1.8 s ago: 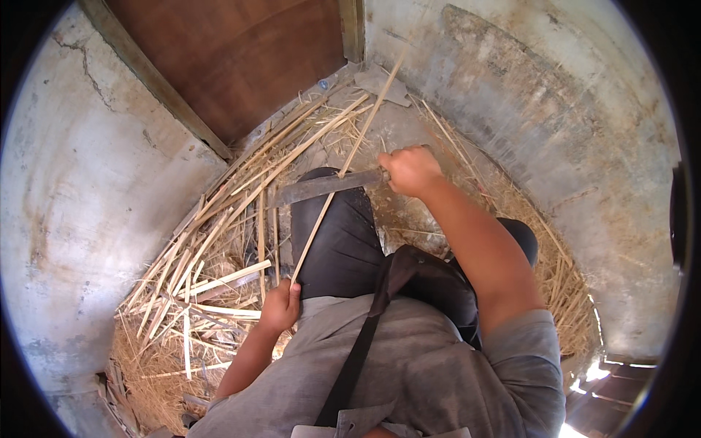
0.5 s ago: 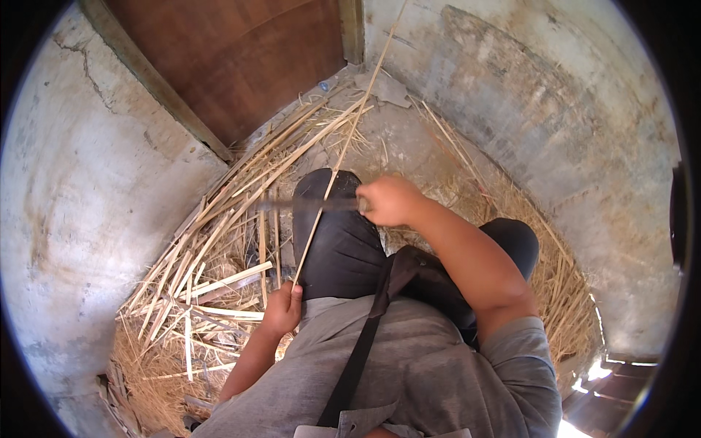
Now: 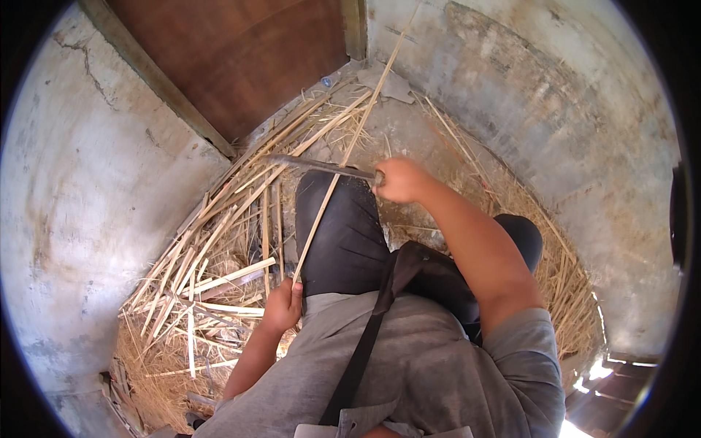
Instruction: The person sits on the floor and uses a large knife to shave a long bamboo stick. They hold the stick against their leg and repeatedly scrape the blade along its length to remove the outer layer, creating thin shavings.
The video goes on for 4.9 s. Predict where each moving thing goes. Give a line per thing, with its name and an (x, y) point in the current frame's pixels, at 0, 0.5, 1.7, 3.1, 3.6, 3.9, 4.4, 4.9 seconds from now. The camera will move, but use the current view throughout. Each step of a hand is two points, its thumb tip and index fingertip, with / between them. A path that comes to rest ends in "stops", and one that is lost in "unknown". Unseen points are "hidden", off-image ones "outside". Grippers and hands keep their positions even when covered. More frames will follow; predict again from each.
long bamboo stick: (346, 157) (350, 158) (342, 157) (351, 158) (352, 158) (355, 158) (364, 159) (354, 158)
large knife: (334, 169) (332, 215) (332, 173) (326, 240) (346, 175) (349, 190) (349, 177) (330, 206)
right hand: (381, 190)/(381, 177) (386, 198)/(378, 191) (385, 189)/(375, 174) (378, 219)/(371, 213) (403, 186)/(398, 173) (404, 197)/(400, 183) (407, 173)/(403, 164) (383, 210)/(377, 201)

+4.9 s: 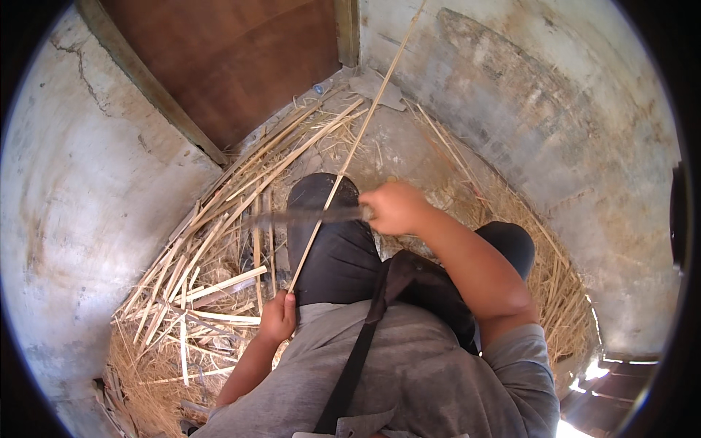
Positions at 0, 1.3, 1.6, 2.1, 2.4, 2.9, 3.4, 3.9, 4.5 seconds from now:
long bamboo stick: (345, 166) (341, 169) (343, 165) (346, 168) (355, 171) (344, 171) (353, 184) (344, 174) (337, 175)
large knife: (321, 216) (335, 178) (329, 225) (328, 181) (325, 234) (334, 187) (350, 205) (329, 227) (334, 188)
left hand: (292, 295)/(289, 305) (290, 301)/(286, 308) (291, 300)/(285, 307) (292, 303)/(287, 311) (290, 303)/(285, 310) (282, 305)/(278, 310) (275, 307)/(271, 313) (278, 304)/(274, 311) (280, 304)/(279, 310)
right hand: (374, 220)/(368, 210) (383, 201)/(382, 189) (379, 227)/(371, 215) (372, 209)/(368, 193) (375, 229)/(367, 218) (382, 214)/(379, 197) (406, 202)/(403, 190) (378, 232)/(373, 218) (377, 220)/(374, 205)

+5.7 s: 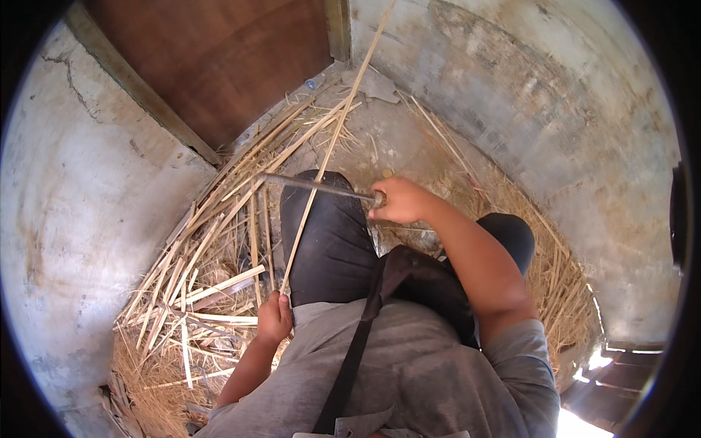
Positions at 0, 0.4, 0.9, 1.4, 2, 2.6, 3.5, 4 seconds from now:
long bamboo stick: (324, 165) (352, 171) (342, 168) (341, 174) (346, 169) (335, 166) stops
large knife: (329, 188) (315, 247) (329, 185) (338, 196) (317, 234) (313, 218) (315, 247) (328, 185)
right hand: (377, 214)/(373, 200) (364, 233)/(360, 223) (368, 220)/(367, 201) (389, 196)/(383, 185) (370, 216)/(363, 207) (370, 221)/(360, 211) (371, 225)/(363, 216) (386, 206)/(376, 193)

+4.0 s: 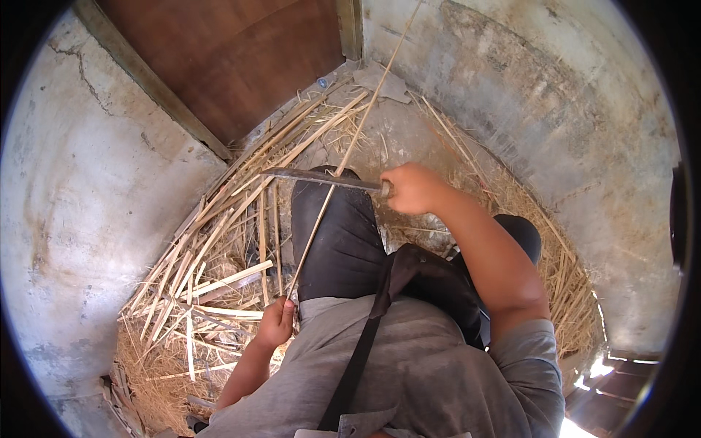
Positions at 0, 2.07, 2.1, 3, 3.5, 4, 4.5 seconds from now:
large knife: (336, 181) (327, 183) (324, 183) (323, 180) (320, 225) (325, 194) (327, 186)
right hand: (393, 202)/(383, 189) (388, 180)/(380, 174) (385, 179)/(378, 173) (388, 178)/(380, 166) (377, 217)/(370, 206) (386, 210)/(377, 199) (390, 194)/(380, 181)

